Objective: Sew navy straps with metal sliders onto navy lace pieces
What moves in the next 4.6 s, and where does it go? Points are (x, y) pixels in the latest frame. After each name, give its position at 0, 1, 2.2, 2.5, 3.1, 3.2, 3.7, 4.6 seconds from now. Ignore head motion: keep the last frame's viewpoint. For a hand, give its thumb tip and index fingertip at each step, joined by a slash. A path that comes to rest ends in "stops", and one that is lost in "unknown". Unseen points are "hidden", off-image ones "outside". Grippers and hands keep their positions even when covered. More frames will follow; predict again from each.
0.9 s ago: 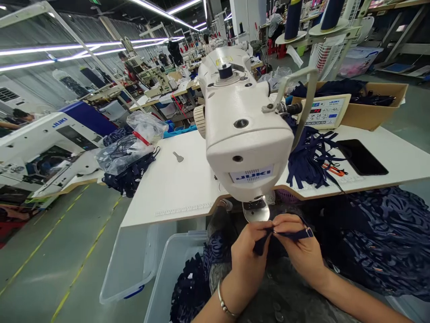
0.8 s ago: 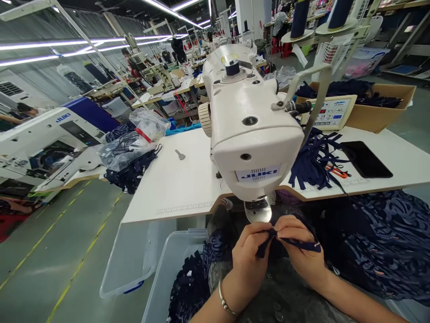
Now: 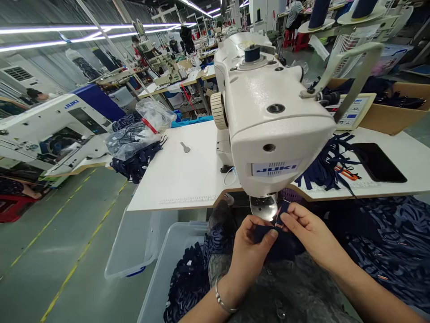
navy lace garment piece: (281, 244) (285, 245) (279, 231) (281, 229) (281, 230) (280, 229) (282, 235) (284, 242)
navy strap with metal slider: (282, 215) (306, 231) (275, 201) (274, 204) (271, 203) (270, 203) (281, 202) (306, 228)
left hand: (276, 231)/(265, 231) (270, 241)/(277, 250) (264, 227)/(275, 216) (264, 228)/(274, 216) (269, 221)/(270, 208) (269, 221)/(270, 208) (273, 219)/(271, 209) (271, 226)/(275, 218)
right hand: (279, 214)/(280, 222) (284, 233)/(287, 239) (269, 202)/(267, 192) (273, 192)/(275, 197) (270, 187)/(266, 186) (271, 187)/(268, 188) (277, 210)/(282, 217) (284, 228)/(283, 231)

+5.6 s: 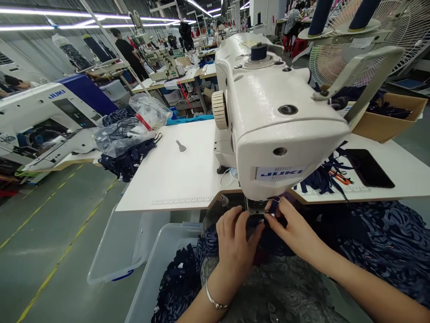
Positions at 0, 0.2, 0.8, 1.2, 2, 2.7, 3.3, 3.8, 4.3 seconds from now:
navy lace garment piece: (272, 240) (276, 238) (279, 233) (279, 232) (280, 234) (268, 217) (276, 242) (278, 242) (277, 245)
left hand: (258, 225)/(253, 217) (262, 235)/(271, 223) (268, 222)/(269, 208) (268, 222)/(268, 206) (269, 222)/(267, 206) (268, 223)/(264, 207) (246, 237)/(251, 234) (265, 251)/(264, 233) (275, 245)/(266, 240)
right hand: (268, 213)/(267, 213) (267, 208)/(270, 204) (267, 188)/(260, 185) (265, 186)/(257, 182) (265, 187)/(257, 188) (270, 197)/(268, 196) unknown

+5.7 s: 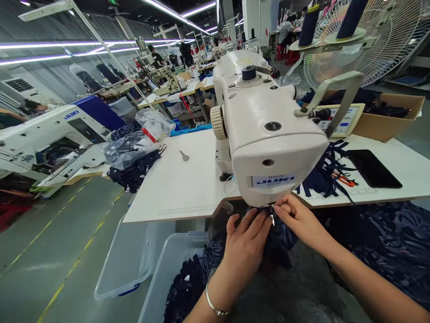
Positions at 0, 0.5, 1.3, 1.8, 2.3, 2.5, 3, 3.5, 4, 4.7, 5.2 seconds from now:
navy lace garment piece: (279, 237) (277, 234) (278, 234) (277, 235) (277, 230) (272, 232) stops
left hand: (263, 230)/(272, 220) (260, 222)/(267, 210) (260, 225)/(266, 211) (260, 222)/(264, 211) (278, 236)/(269, 212) (259, 232)/(265, 213) (267, 234)/(268, 214) (262, 236)/(269, 213) (263, 234)/(268, 213) (262, 235)/(267, 214) (256, 234)/(266, 214)
right hand: (276, 207)/(275, 208) (272, 199)/(273, 200) (271, 201)/(274, 206) (270, 200)/(273, 206) (273, 199)/(278, 203) (272, 202)/(276, 204) (272, 201)/(274, 202) (272, 201)/(273, 201) (272, 201)/(272, 200) (271, 202)/(271, 203) (277, 198)/(274, 205)

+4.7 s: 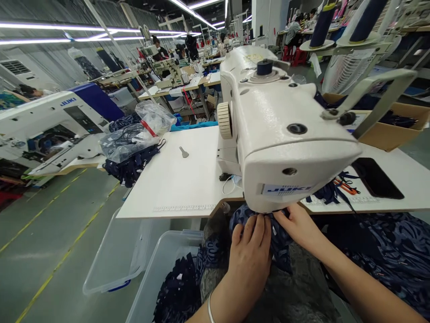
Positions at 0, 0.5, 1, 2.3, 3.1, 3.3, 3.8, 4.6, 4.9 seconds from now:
navy lace garment piece: (275, 238) (272, 236) (282, 240) (282, 255) (281, 257) (279, 258) (271, 253) (267, 257) (268, 257)
navy strap with metal slider: hidden hidden hidden (355, 155) outside outside (300, 208) (293, 208) (291, 204)
left hand: (261, 241)/(267, 220) (255, 240)/(266, 219) (271, 253)/(267, 226) (270, 233)/(269, 219) (270, 236)/(268, 219) (271, 235)/(271, 223) (262, 234)/(271, 227) stops
right hand: (271, 207)/(271, 208) (278, 203)/(274, 210) (287, 214)/(284, 219) (352, 156)/(359, 163) outside outside (284, 212)/(285, 210) (271, 215)/(274, 212) (271, 214)/(275, 211)

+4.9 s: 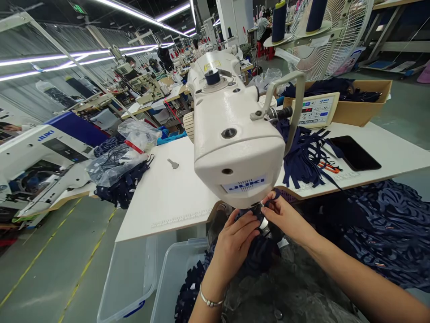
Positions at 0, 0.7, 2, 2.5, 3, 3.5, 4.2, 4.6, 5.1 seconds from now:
navy lace garment piece: (261, 249) (263, 251) (267, 247) (270, 246) (271, 244) (272, 243) (271, 245) (271, 242) (272, 240)
navy strap with metal slider: (277, 195) (261, 207) hidden hidden hidden hidden hidden hidden hidden
left hand: (255, 231)/(262, 223) (260, 234)/(264, 222) (262, 225)/(258, 210) (263, 225)/(259, 211) (265, 222)/(259, 209) (267, 224)/(256, 211) (267, 230)/(258, 214) (267, 226)/(257, 212) (267, 225)/(257, 210)
right hand: (260, 208)/(264, 204) (260, 200)/(261, 199) (253, 195)/(250, 189) (254, 193)/(248, 189) (253, 192)/(244, 188) (250, 191)/(246, 191) (252, 193)/(245, 193) (254, 191)/(246, 185) (251, 190)/(246, 188)

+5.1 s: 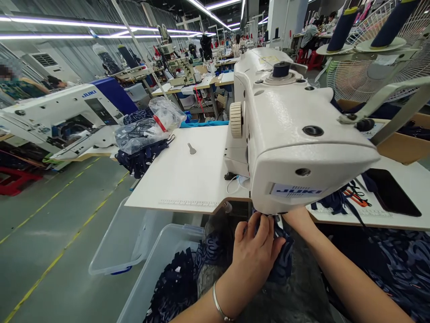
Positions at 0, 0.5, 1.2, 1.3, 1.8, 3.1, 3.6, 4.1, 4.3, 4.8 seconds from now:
navy lace garment piece: (282, 253) (281, 254) (288, 270) (292, 287) (276, 253) (284, 242) (288, 236) (296, 237) (295, 237) (265, 241)
left hand: (282, 236)/(272, 218) (276, 236)/(269, 219) (282, 250)/(282, 237) (288, 268)/(276, 266) (263, 244)/(265, 231) (276, 236)/(276, 220) (275, 238)/(273, 220) (313, 285)/(279, 221) (289, 261)/(280, 224) (230, 245)/(246, 226)
right hand: (270, 196)/(263, 192) (280, 206)/(278, 206) (288, 245)/(285, 254) (291, 257)/(289, 269) (270, 219)/(272, 228) (280, 209)/(282, 210) (304, 224)/(304, 223) (327, 224)/(319, 218) (324, 226)/(316, 221) (306, 235)/(303, 236)

